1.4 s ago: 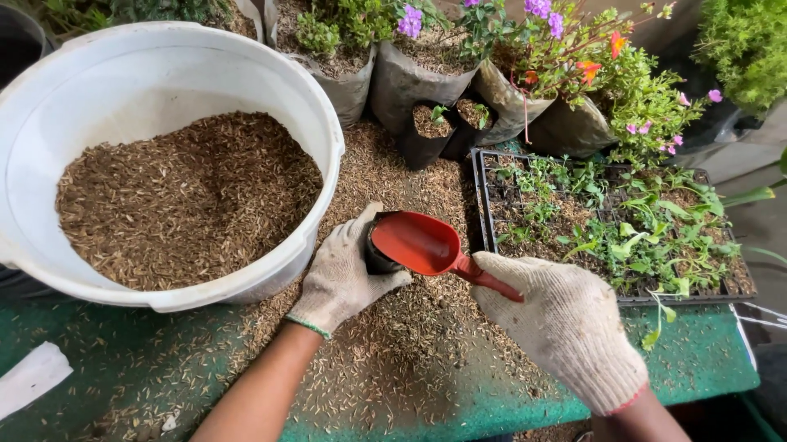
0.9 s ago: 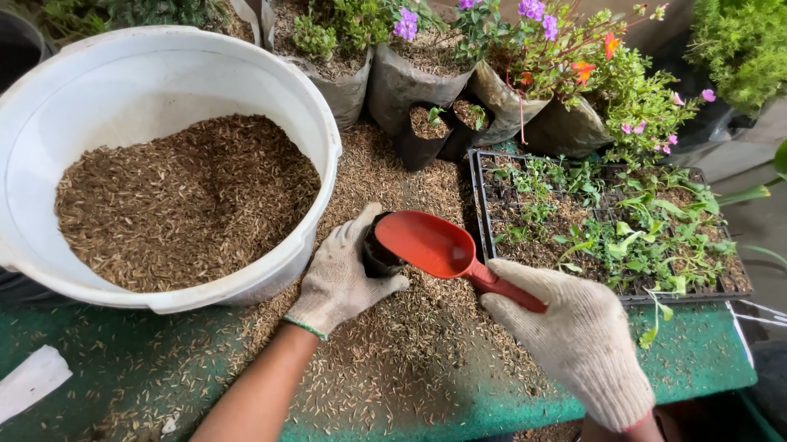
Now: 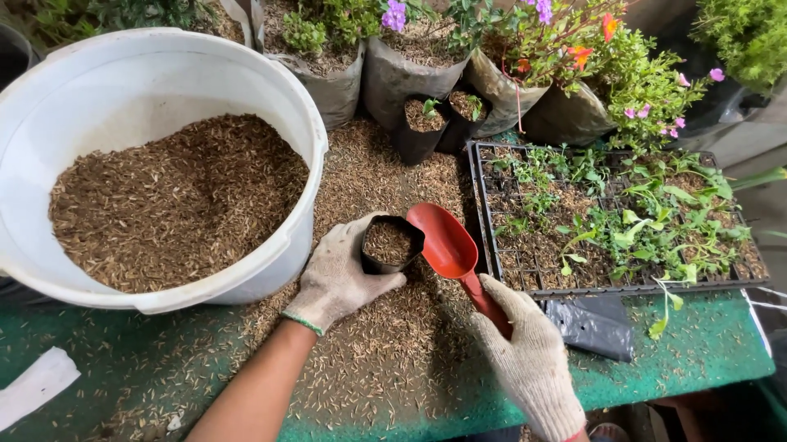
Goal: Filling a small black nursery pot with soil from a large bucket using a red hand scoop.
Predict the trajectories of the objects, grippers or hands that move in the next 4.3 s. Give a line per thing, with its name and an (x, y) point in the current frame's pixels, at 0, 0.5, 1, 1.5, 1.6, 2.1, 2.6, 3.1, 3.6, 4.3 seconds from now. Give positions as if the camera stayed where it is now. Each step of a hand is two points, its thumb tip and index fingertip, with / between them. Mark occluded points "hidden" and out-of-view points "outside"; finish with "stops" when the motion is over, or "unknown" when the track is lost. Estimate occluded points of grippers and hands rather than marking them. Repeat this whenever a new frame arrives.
red hand scoop: (457, 259) (490, 252) (433, 262) (428, 250) (427, 248) (436, 253) (480, 214) (273, 141) (195, 164) (208, 197)
left hand: (398, 274)/(401, 225) (399, 273)/(379, 212) (394, 271)/(383, 209) (406, 275)/(367, 207) (406, 282)/(373, 206) (401, 273)/(383, 215) (404, 269)/(370, 210) (404, 268)/(374, 219) (408, 266)/(390, 221) (402, 282)/(410, 269)
right hand: (478, 316)/(485, 276) (518, 321)/(533, 280) (489, 320)/(470, 279) (486, 315)/(457, 260) (474, 303)/(457, 259) (487, 310)/(468, 265) (529, 278)/(541, 232) (341, 180)/(343, 147) (256, 142)/(255, 158) (250, 205)/(244, 185)

